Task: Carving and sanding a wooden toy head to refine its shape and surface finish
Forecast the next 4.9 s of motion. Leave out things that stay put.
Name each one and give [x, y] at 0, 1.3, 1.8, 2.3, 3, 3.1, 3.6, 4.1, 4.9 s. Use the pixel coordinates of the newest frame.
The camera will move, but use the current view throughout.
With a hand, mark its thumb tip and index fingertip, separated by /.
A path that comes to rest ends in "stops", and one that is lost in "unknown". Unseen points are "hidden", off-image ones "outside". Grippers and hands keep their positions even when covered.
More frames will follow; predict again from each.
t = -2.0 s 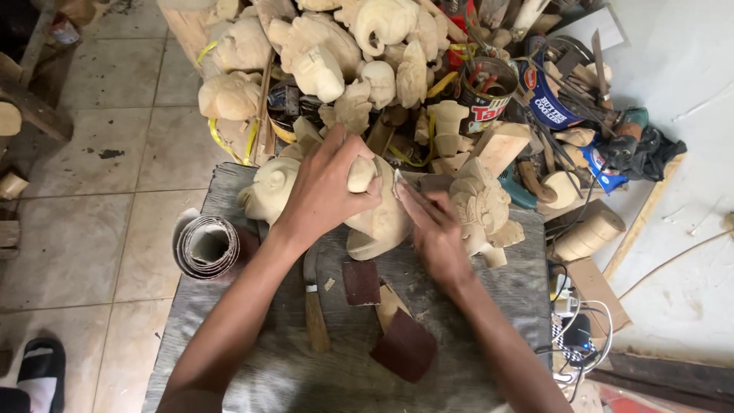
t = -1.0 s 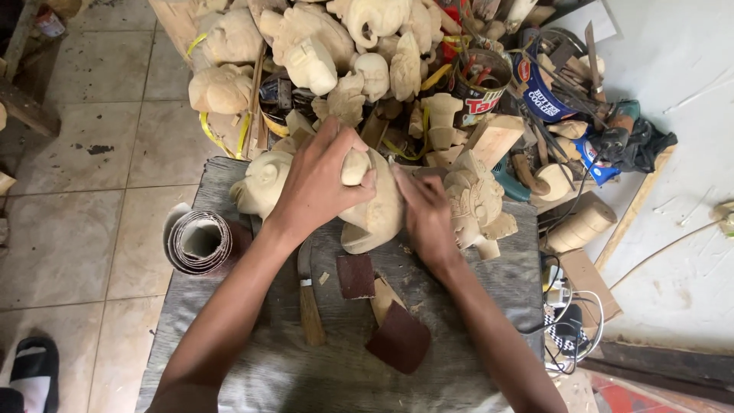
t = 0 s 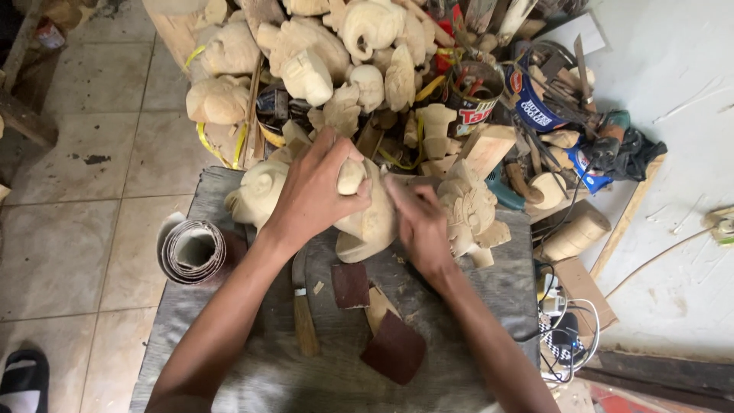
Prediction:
left hand: [367, 177]/[356, 157] [366, 179]/[353, 157] [360, 182]/[350, 157] [349, 173]/[335, 153] [355, 173]/[345, 168] [358, 175]/[349, 170] [359, 208]/[354, 164] stops

